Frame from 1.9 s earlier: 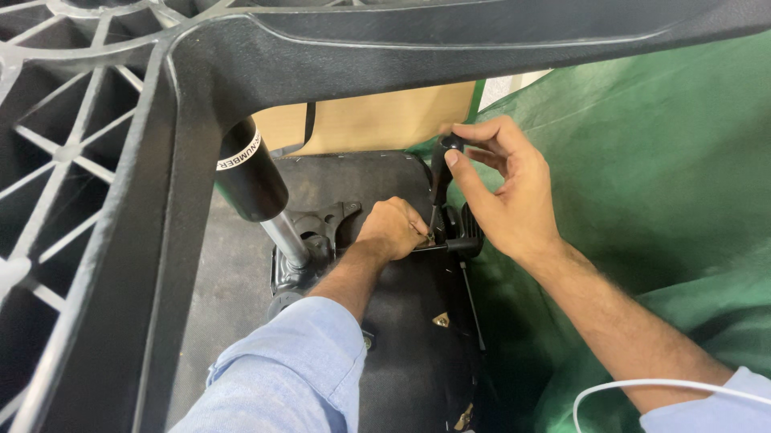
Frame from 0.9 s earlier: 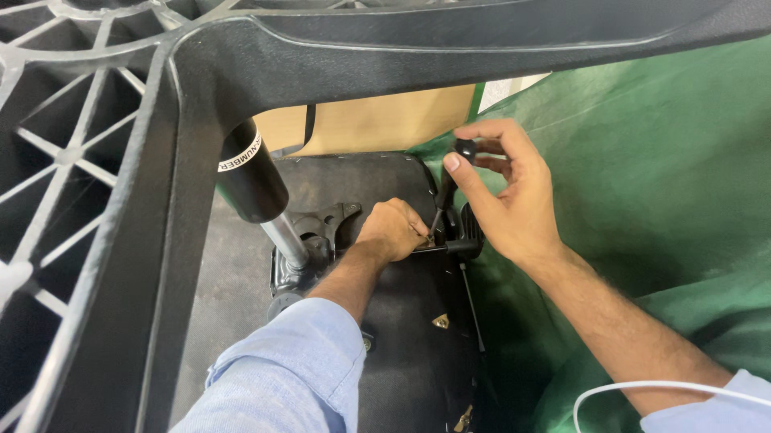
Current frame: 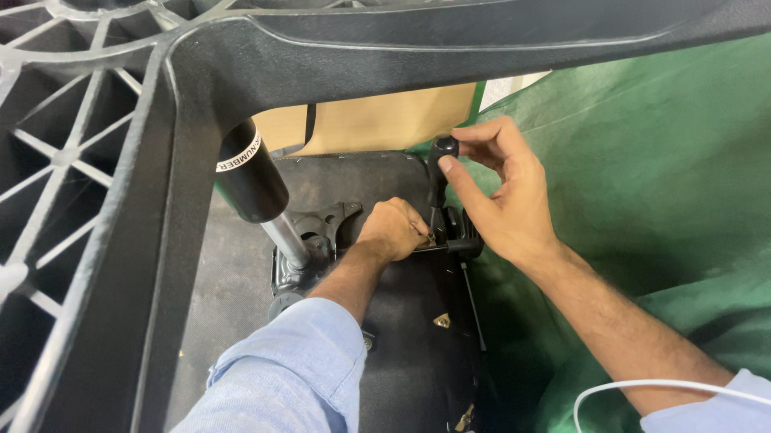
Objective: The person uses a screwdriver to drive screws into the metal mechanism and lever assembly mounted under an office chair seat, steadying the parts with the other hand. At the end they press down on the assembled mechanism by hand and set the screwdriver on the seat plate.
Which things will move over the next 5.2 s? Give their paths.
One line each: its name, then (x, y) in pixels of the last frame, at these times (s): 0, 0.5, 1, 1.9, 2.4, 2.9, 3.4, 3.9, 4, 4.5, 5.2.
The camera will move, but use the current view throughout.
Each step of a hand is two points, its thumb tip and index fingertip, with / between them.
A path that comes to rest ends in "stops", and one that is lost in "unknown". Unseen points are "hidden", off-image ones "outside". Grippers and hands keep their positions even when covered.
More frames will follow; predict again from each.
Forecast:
black-handled screwdriver: (438, 182) (442, 181) (452, 183) (443, 185) (445, 184) (444, 183) (439, 186) (457, 186) (455, 186) (456, 185) (449, 184)
right hand: (444, 162)/(454, 137) (447, 164)/(440, 123) (446, 162)/(465, 133) (443, 171)/(444, 133) (438, 169)/(460, 138) (440, 165)/(467, 130) (448, 167)/(431, 158) (493, 136)/(448, 138) (480, 139)/(439, 140) (484, 136)/(442, 135) (463, 145)/(452, 149)

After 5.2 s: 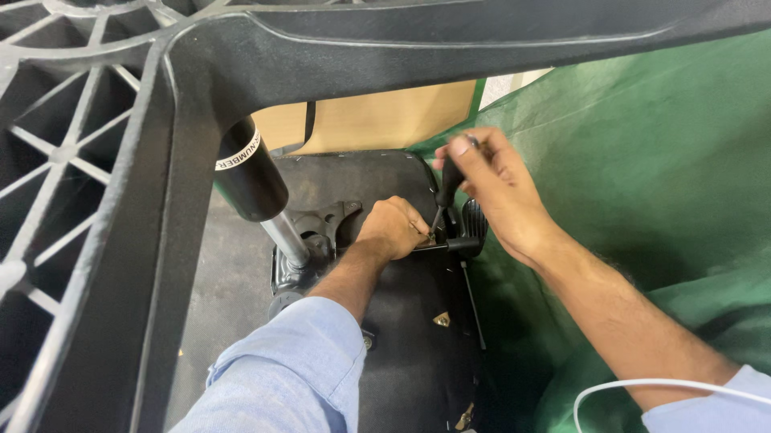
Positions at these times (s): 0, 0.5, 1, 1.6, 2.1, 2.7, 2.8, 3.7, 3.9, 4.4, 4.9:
black-handled screwdriver: (449, 183) (448, 179) (452, 181) (438, 180) (445, 179) (445, 176) (436, 180) (418, 187) (433, 176) (443, 170) (439, 167)
left hand: (425, 239)/(427, 234) (427, 239)/(428, 233) (425, 241)/(427, 234) (418, 235)/(426, 230) (432, 243)/(427, 234) (433, 243)/(429, 234) (434, 243)/(429, 232) (436, 235)/(418, 214) (440, 242)/(420, 231) stops
right hand: (463, 143)/(452, 148) (466, 141)/(447, 141) (483, 131)/(441, 143) (450, 148)/(433, 147) (469, 143)/(436, 135) (435, 175)/(425, 146) (430, 197)/(419, 169) (403, 211)/(440, 202) (411, 199)/(449, 195) (425, 192)/(449, 189) (432, 194)/(431, 187)

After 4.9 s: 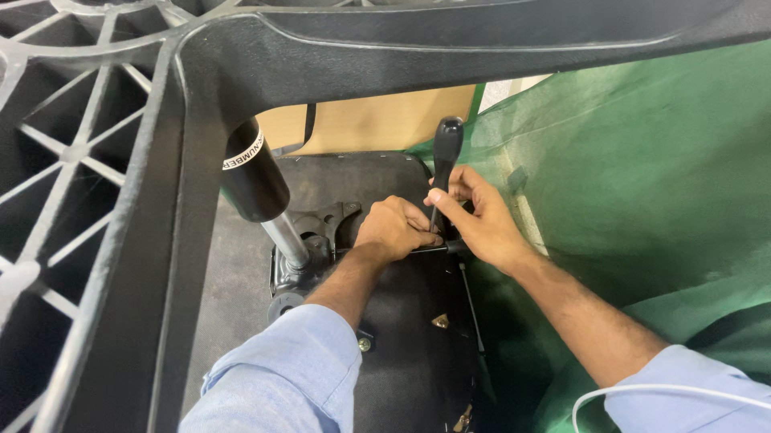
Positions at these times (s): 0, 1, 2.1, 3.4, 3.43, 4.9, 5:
right hand: (434, 197)/(434, 190) (435, 198)/(424, 187) (435, 202)/(420, 180) (432, 212)/(451, 219) (432, 213)/(451, 218) (429, 217)/(442, 217) (428, 219)/(444, 218)

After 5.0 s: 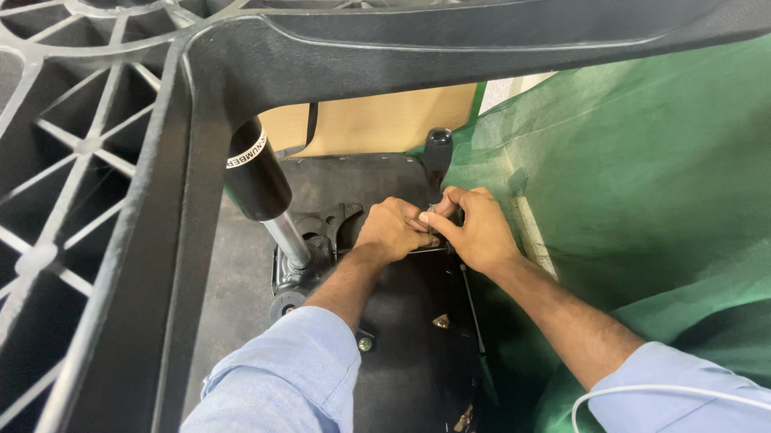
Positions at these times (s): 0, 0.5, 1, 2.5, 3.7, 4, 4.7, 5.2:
black-handled screwdriver: (436, 177) (434, 179) (431, 175) (440, 174) (424, 175) (420, 185) (427, 183) (431, 186)
left hand: (434, 242)/(423, 231) (433, 242)/(423, 231) (432, 242)/(426, 231) (428, 244)/(424, 232) (430, 242)/(433, 235) (429, 245)/(430, 235) (416, 238)/(428, 236) (426, 245)/(426, 235)
right hand: (425, 217)/(441, 215) (427, 221)/(444, 222) (431, 218)/(437, 216) (433, 211)/(436, 209) (435, 169)/(443, 113) (413, 175)/(403, 134) (421, 161)/(427, 142) (435, 168)/(424, 147)

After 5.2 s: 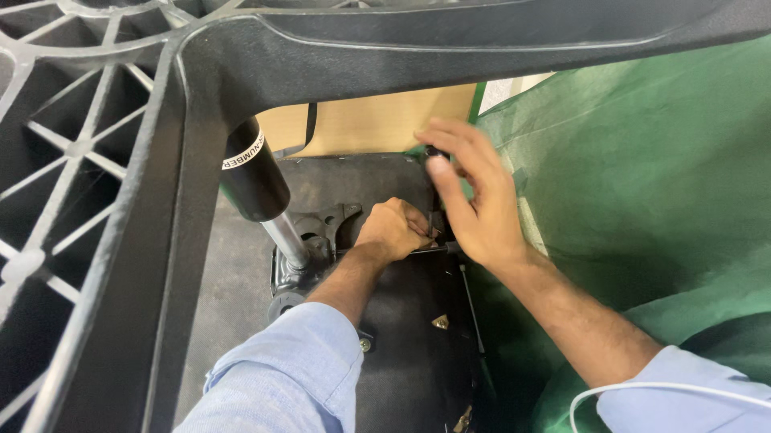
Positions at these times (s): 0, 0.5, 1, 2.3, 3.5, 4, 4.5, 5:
black-handled screwdriver: (435, 186) (436, 184) (440, 186) (444, 181) (443, 182) (436, 185) (443, 190) (454, 190)
right hand: (439, 169)/(429, 146) (447, 165)/(444, 149) (426, 162)/(447, 142) (430, 185)/(453, 136) (432, 179)/(447, 130) (448, 161)/(446, 149) (436, 160)/(464, 148) (476, 142)/(450, 153)

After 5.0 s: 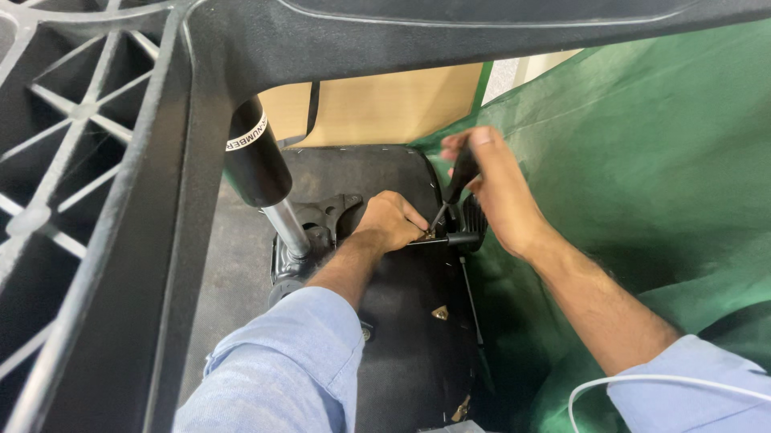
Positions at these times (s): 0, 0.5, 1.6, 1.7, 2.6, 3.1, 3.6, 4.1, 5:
black-handled screwdriver: (458, 180) (448, 183) (449, 175) (444, 173) (453, 175) (463, 180) (443, 176) (444, 174) (452, 176)
right hand: (481, 133)/(454, 143) (455, 140)/(445, 150) (475, 125)/(438, 131) (465, 130)/(430, 129) (478, 122)/(443, 125) (494, 130)/(476, 139) (458, 137)/(432, 146) (453, 137)/(435, 143) (475, 127)/(440, 123)

